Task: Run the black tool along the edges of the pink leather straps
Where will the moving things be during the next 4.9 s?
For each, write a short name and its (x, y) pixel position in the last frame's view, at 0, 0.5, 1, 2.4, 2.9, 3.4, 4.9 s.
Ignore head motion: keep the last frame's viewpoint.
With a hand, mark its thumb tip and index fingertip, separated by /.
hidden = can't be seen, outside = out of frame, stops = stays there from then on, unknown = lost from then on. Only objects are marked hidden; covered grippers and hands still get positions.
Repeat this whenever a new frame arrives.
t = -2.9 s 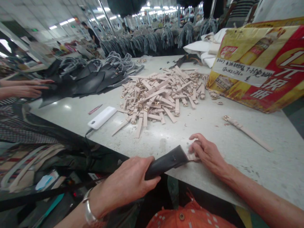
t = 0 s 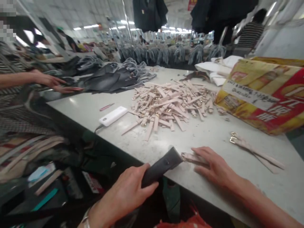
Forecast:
black handheld tool: (159, 168) (172, 163) (189, 160) (183, 163) (172, 150) (184, 144) (180, 155)
pink leather strap with buckle: (196, 160) (203, 161) (204, 161) (202, 159) stops
left hand: (156, 182)/(151, 178) (165, 175)/(160, 173) (179, 170)/(175, 168) (174, 173)/(169, 172) (166, 160)/(161, 162) (180, 155)/(174, 154) (171, 166)/(169, 163)
right hand: (200, 167)/(193, 152) (207, 166)/(202, 158) (203, 163)/(198, 162) (206, 160)/(202, 161) (204, 164)/(202, 161) (203, 163)/(201, 162) (203, 160)/(199, 159)

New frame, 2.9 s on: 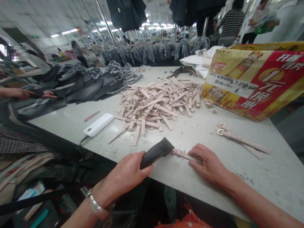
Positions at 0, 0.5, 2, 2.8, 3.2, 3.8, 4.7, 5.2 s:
black handheld tool: (154, 155) (166, 147) (161, 159) (168, 139) (177, 134) (154, 153) stops
pink leather strap with buckle: (190, 157) (189, 157) (189, 156) (189, 155) (194, 142) (189, 135) (184, 138) (183, 137)
left hand: (151, 165)/(147, 167) (166, 157)/(161, 156) (156, 171)/(156, 167) (177, 151)/(181, 140) (188, 154)/(187, 151) (180, 143)/(186, 141) (182, 141)/(185, 151) (179, 142)/(182, 153)
right hand: (192, 162)/(190, 159) (192, 161)/(190, 160) (191, 158)/(187, 157) (192, 157)/(191, 157) (195, 138)/(193, 132) unknown

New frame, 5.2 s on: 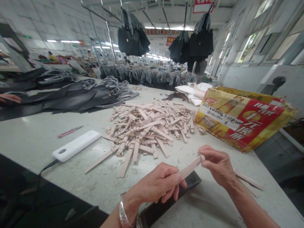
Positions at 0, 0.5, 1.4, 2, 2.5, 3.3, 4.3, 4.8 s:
black handheld tool: (169, 198) (169, 198) (169, 198) (169, 198) (169, 198) (169, 198) (187, 205) (169, 214)
pink leather strap with buckle: (186, 171) (183, 172) (181, 172) (182, 172) (187, 176) (186, 174) (227, 163) (239, 170)
small pink leather loop: (202, 158) (198, 162) (186, 169) (181, 172) (181, 176) (182, 173) (219, 159) hidden
left hand: (184, 178)/(186, 192) (179, 178)/(182, 191) (178, 175)/(177, 185) (179, 175)/(178, 179) (179, 180)/(181, 168) (182, 178)/(181, 167) (186, 208)/(183, 185) outside/(170, 191)
right hand: (201, 164)/(200, 155) (198, 167)/(198, 158) (187, 174)/(184, 167) (182, 178)/(178, 171) (182, 180)/(180, 176) (185, 177)/(181, 170) (219, 163)/(218, 160) (204, 161)/(202, 153)

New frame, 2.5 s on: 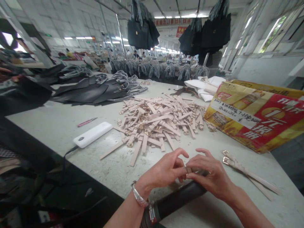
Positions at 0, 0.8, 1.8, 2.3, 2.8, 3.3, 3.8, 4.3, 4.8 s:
black handheld tool: (180, 198) (180, 198) (195, 196) (177, 203) (139, 211) (146, 207) (167, 200) (170, 187) (164, 179)
pink leather strap with buckle: (195, 170) (194, 167) (238, 161) (251, 169) stops
pink leather strap with buckle: hidden hidden hidden hidden (168, 128) (194, 187) (194, 187) (195, 186) (190, 186)
small pink leather loop: (189, 170) (190, 167) (229, 156) hidden hidden hidden hidden hidden hidden
left hand: (187, 173)/(189, 162) (189, 171)/(189, 160) (192, 199)/(190, 178) (173, 219)/(177, 182) outside/(142, 202) (139, 221)/(142, 191) (159, 218)/(158, 197) (162, 210)/(160, 192) (160, 197)/(157, 183)
right hand: (189, 173)/(187, 170) (192, 171)/(188, 164) (229, 161)/(228, 157) (212, 157)/(211, 150) (170, 135)/(170, 131) (199, 190)/(194, 187) (194, 190)/(192, 189) (193, 189)/(191, 185) (194, 189)/(186, 181)

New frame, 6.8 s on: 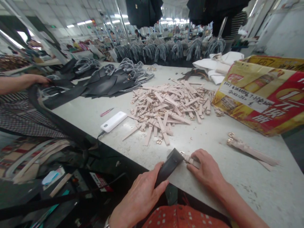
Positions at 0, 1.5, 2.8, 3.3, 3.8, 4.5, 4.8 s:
black handheld tool: (167, 168) (178, 172) (173, 160) (174, 169) (182, 158) (178, 166) (174, 162)
pink leather strap with buckle: (194, 163) (198, 169) (195, 167) (196, 168) (196, 166) (196, 168) (192, 168)
left hand: (166, 182)/(164, 165) (176, 186)/(174, 169) (174, 171)/(171, 168) (173, 181)/(170, 174) (181, 167)/(176, 165) (176, 177)/(173, 173) (172, 172)/(169, 170)
right hand: (190, 164)/(190, 160) (195, 169)/(194, 165) (194, 169)/(194, 166) (194, 168)/(191, 168) (194, 168)/(195, 169) (195, 169)/(194, 172) (196, 170)/(193, 174)

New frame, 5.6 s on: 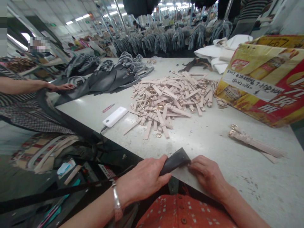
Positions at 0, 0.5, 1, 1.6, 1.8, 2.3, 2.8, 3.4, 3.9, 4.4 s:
black handheld tool: (172, 163) (162, 159) (177, 160) (172, 155) (166, 154) (166, 154) (165, 165) (165, 160) (167, 161) (143, 161)
pink leather strap with buckle: (191, 165) (188, 163) (190, 164) (188, 163) (188, 164) (188, 164) (193, 161) (192, 159) (190, 156) (245, 134)
left hand: (170, 175)/(168, 170) (161, 171)/(160, 165) (174, 171)/(171, 167) (171, 166)/(167, 165) (165, 167)/(162, 165) (166, 165)/(163, 162) (163, 180)/(162, 171) (165, 175)/(162, 170) (168, 174)/(165, 171) (142, 174)/(143, 162)
right hand: (196, 168)/(189, 171) (195, 168)/(190, 171) (196, 169)/(191, 172) (196, 167)/(190, 170) (195, 166)/(191, 169) (194, 164)/(191, 164) (196, 161)/(196, 162) (194, 164)/(192, 158) (189, 160)/(188, 152) (233, 133)/(235, 129)

